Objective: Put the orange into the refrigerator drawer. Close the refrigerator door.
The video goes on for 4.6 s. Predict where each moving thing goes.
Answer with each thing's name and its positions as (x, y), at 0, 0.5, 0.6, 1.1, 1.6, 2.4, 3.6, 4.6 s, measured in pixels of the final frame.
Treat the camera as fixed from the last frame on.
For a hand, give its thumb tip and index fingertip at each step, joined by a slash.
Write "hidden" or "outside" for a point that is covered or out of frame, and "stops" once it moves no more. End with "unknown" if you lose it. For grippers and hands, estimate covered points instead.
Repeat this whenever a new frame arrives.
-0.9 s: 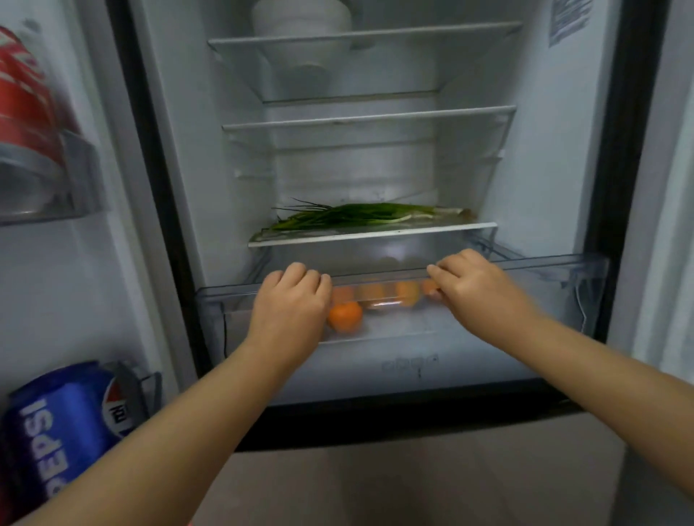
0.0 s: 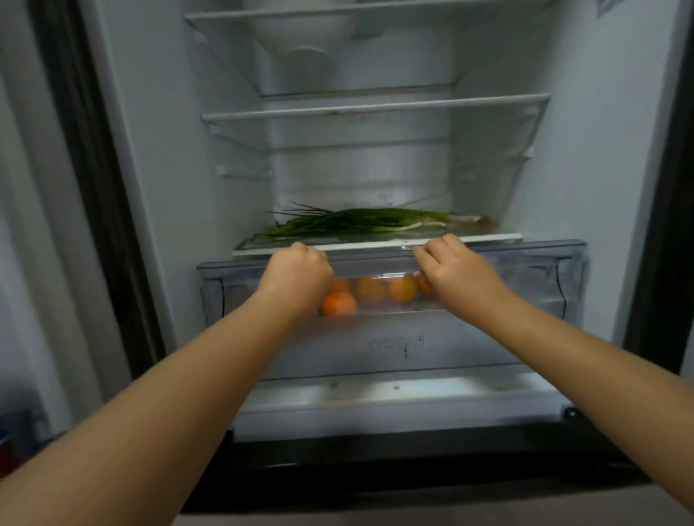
clear plastic refrigerator drawer: (393, 312) (379, 293) stops
right refrigerator door: outside outside outside outside outside outside (614, 268) (653, 251)
left refrigerator door: (38, 304) (38, 304) (38, 304) (38, 304) (38, 304) (38, 304) (38, 304) (143, 242)
left hand: (315, 263)/(319, 246) (317, 261)/(319, 253) (317, 253)/(318, 254) (387, 330)/(387, 307) outside outside outside outside
right hand: (445, 293)/(434, 273) (408, 265)/(406, 269) (409, 271)/(407, 273) (492, 311)/(483, 282) unknown

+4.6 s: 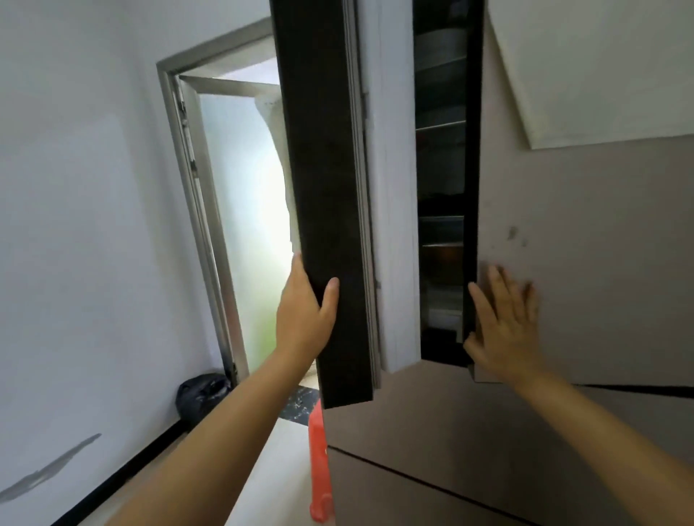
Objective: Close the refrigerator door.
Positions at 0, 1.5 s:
right refrigerator door: (586, 206) (573, 195)
left refrigerator door: (338, 206) (369, 204)
left hand: (333, 276)/(307, 247) (416, 267)/(423, 238)
right hand: (467, 324)/(467, 272) (458, 292)/(470, 257)

